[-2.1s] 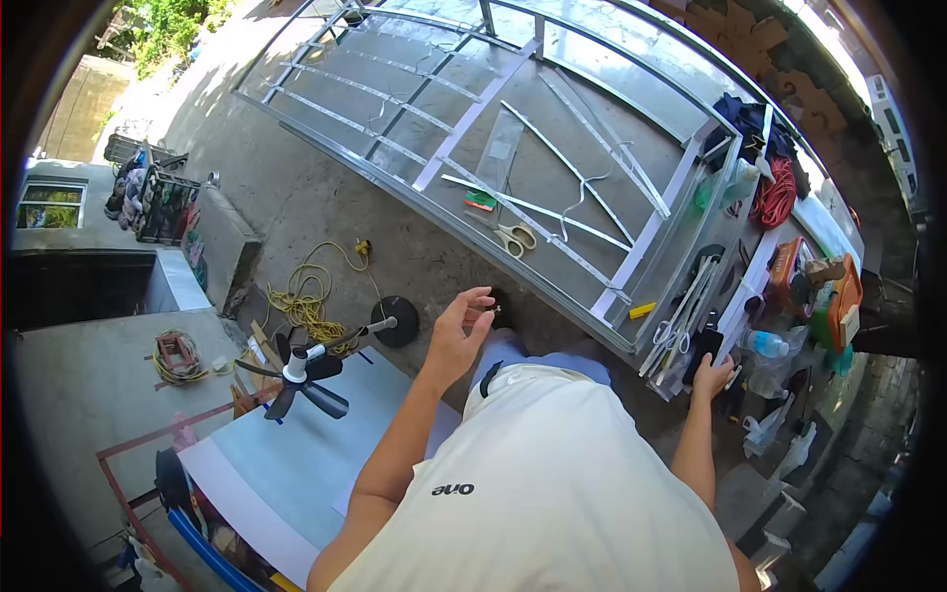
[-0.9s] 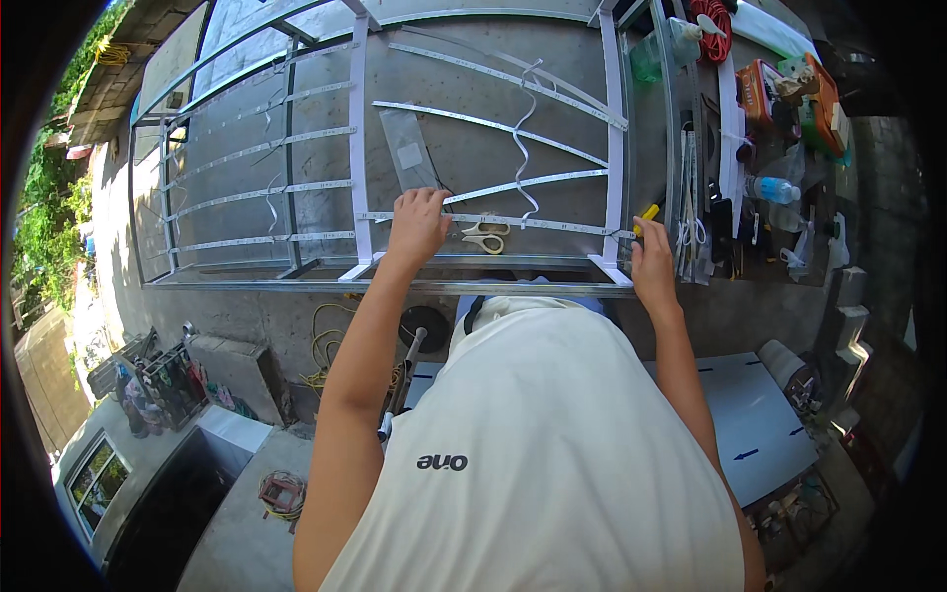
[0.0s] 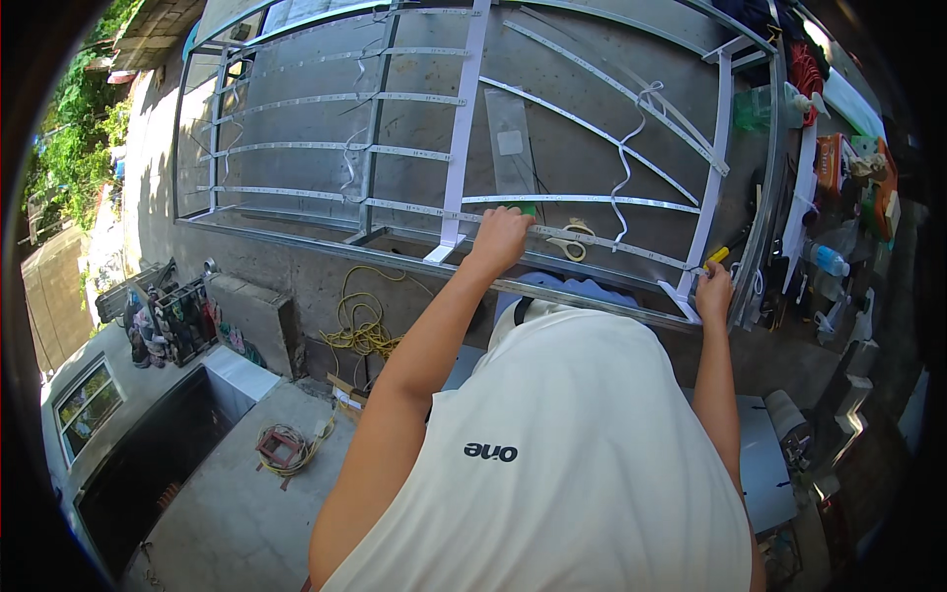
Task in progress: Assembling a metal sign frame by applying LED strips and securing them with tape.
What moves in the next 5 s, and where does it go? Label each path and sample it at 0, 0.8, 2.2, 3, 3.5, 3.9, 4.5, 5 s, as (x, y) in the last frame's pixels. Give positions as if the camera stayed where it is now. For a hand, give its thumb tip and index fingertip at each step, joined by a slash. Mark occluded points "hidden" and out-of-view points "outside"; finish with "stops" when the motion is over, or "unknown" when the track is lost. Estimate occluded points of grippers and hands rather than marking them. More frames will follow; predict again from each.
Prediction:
black zip tie: hidden hidden hidden (546, 162) (546, 162) (545, 162) (547, 179) (531, 145)
white LED strip: (589, 240) (584, 230) (548, 219) stops
left hand: (519, 230)/(532, 222) (509, 213)/(519, 198) (420, 251)/(424, 239) (382, 212)/(387, 200) (390, 212)/(395, 201) (392, 212)/(396, 201) (427, 235)/(433, 221) (441, 213)/(446, 193)
right hand: (704, 275)/(709, 263) (612, 201)/(611, 199) (544, 181)/(550, 177) (557, 188)/(560, 186) (556, 185)/(558, 184) (549, 180)/(554, 179) (555, 182)/(559, 179) (559, 165)/(556, 161)

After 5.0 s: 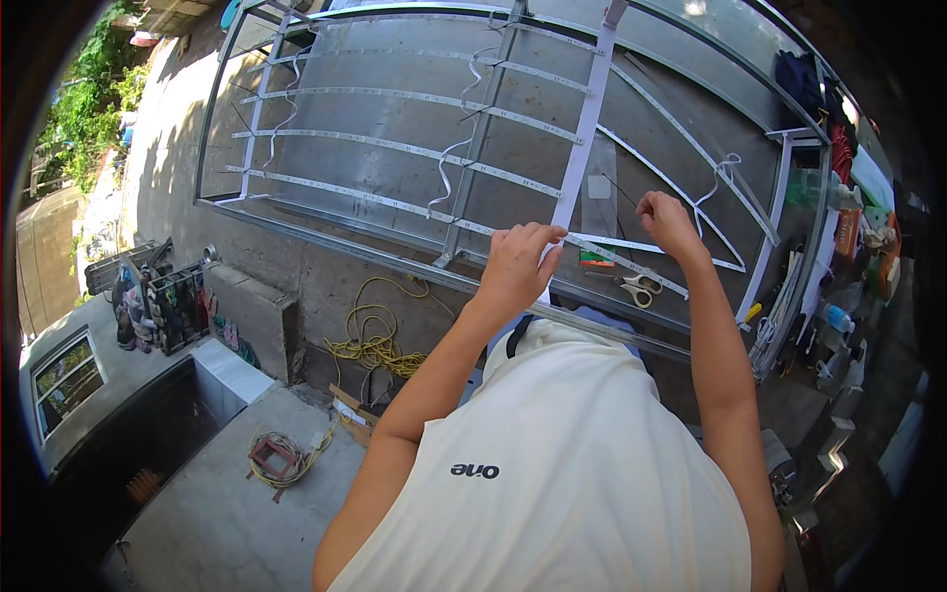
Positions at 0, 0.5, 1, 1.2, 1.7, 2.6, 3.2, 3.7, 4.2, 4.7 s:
black zip tie: (624, 194) (630, 247) (622, 218) (626, 216) (636, 218) (629, 217) (627, 227) (621, 229) (625, 238) (630, 236)
left hand: (556, 253)/(564, 233) (604, 254)/(609, 243) (618, 248)/(626, 257) (618, 257)/(626, 266) (616, 266)/(622, 272) (606, 263)/(618, 270) (603, 270)/(613, 276) (590, 271)/(592, 275) (592, 279)/(598, 280) (596, 275)/(597, 269)
right hand: (648, 219)/(644, 214) (657, 255)/(654, 246) (626, 229)/(614, 225) (625, 227)/(617, 230) (637, 213)/(632, 216) (637, 218)/(626, 216) (619, 241)/(612, 241) (596, 265)/(596, 264) (615, 248)/(612, 247) (605, 263)/(604, 260)

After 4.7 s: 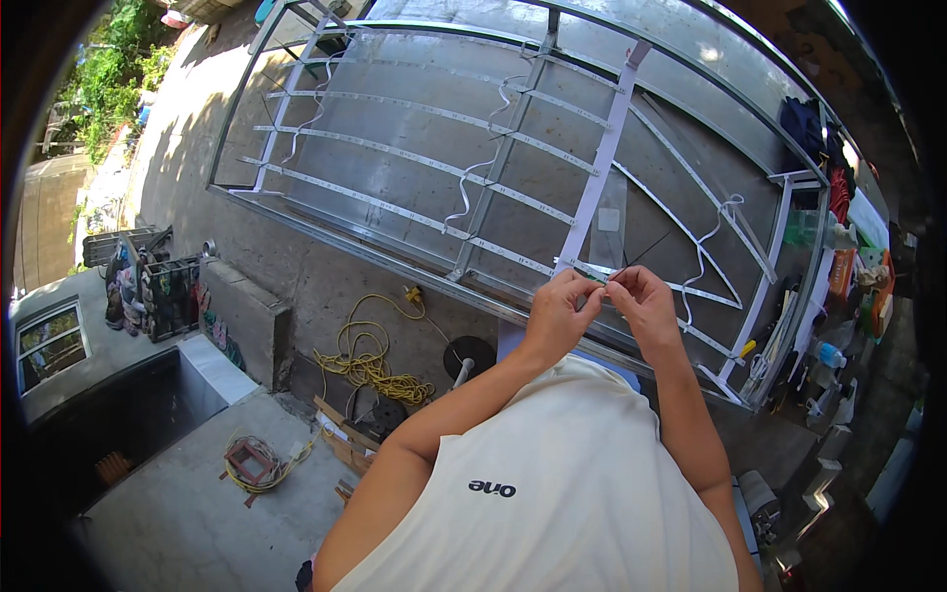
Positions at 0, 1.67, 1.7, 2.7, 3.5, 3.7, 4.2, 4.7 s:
black zip tie: (636, 260) (630, 261) (632, 264) (599, 282) (579, 280) (575, 279) (563, 278) (558, 277)
white LED strip: (678, 323) (678, 323) (678, 323) (661, 307) (642, 306) (637, 308) (631, 302) (655, 308)
left hand: (601, 296)/(602, 291) (601, 296)/(598, 297) (600, 296)/(597, 297) (553, 278)/(547, 270) (554, 281)/(549, 264) (554, 280)/(550, 264) (549, 265)/(542, 242) (527, 294)/(528, 282)
right hand: (610, 285)/(609, 283) (608, 282)/(602, 281) (605, 284)/(599, 284) (598, 297)/(592, 289) (626, 274)/(628, 272) (599, 272)/(599, 270) (569, 281)/(568, 277) (568, 282)/(567, 276)

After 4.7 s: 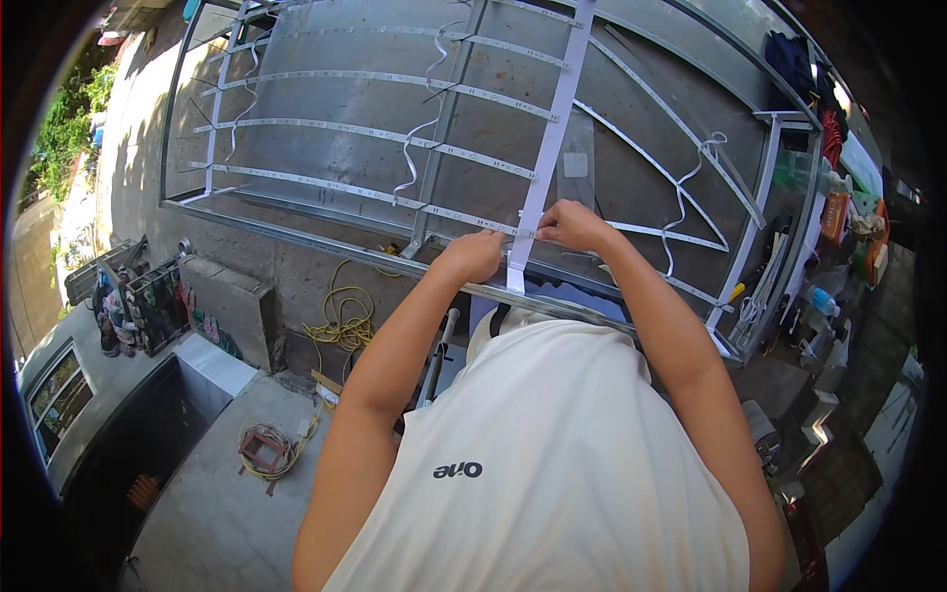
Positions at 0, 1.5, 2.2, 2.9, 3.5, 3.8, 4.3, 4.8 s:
left hand: (498, 254)/(499, 240) (501, 256)/(499, 259) (521, 255)/(527, 251) (529, 246)/(529, 238) (497, 237)/(498, 233) (491, 241)/(487, 243) (491, 244)/(484, 258) (511, 249)/(507, 245)
right hand: (541, 237)/(540, 231) (548, 237)/(540, 231) (551, 238)/(539, 232) (551, 238)/(542, 235) (555, 217)/(554, 216) (558, 217)/(559, 217) (561, 219)/(564, 220) (554, 226)/(556, 224)

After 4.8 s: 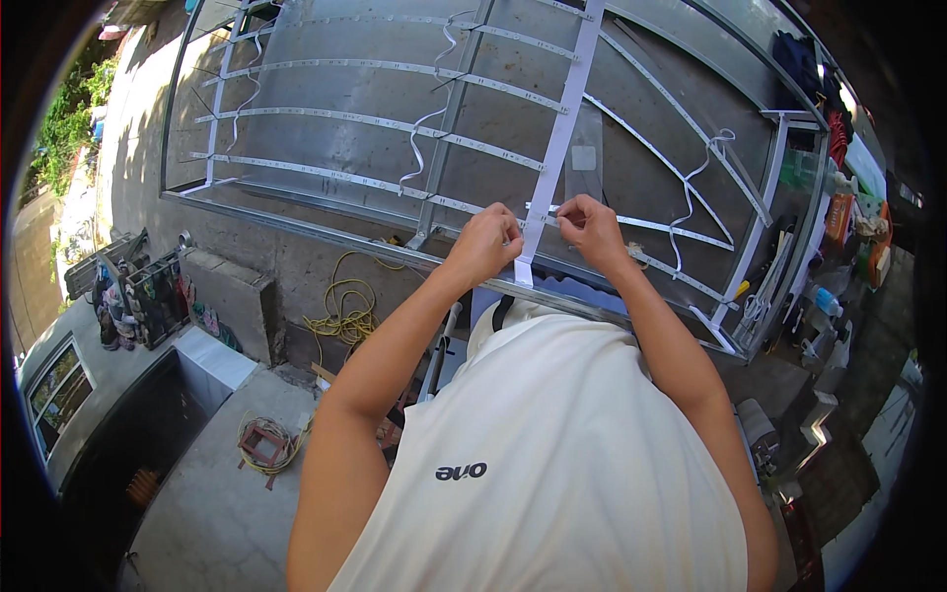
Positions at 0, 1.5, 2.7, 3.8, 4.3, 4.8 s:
left hand: (518, 242)/(514, 237) (541, 231)/(537, 229) (540, 232)/(537, 231) (554, 232)/(548, 224) (544, 231)/(537, 226) (543, 232)/(536, 226)

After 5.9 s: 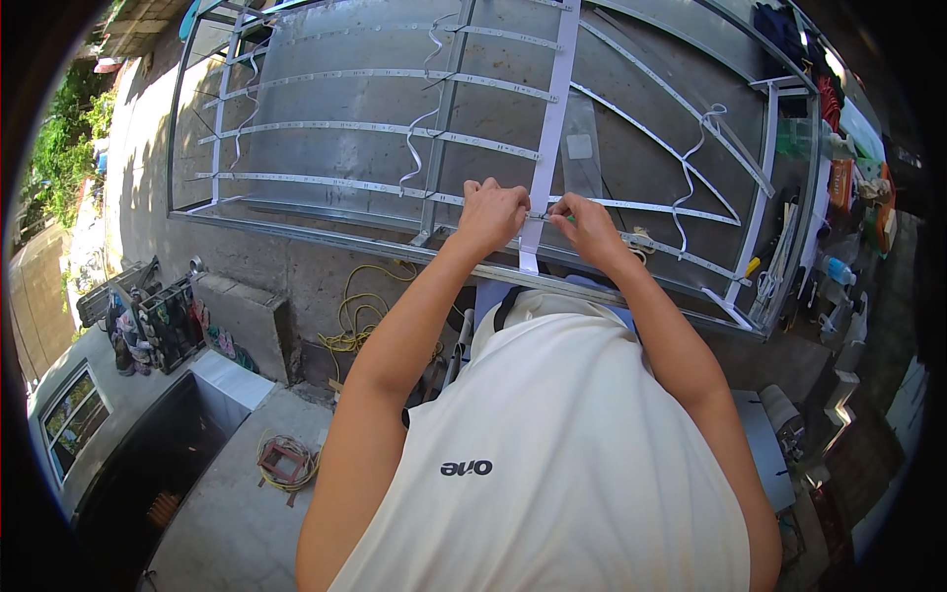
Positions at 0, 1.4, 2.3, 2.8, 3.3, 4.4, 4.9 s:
right hand: (553, 220)/(559, 215) (558, 221)/(564, 219) (552, 223)/(556, 220) (554, 226)/(559, 222) (579, 228)/(580, 219) stops

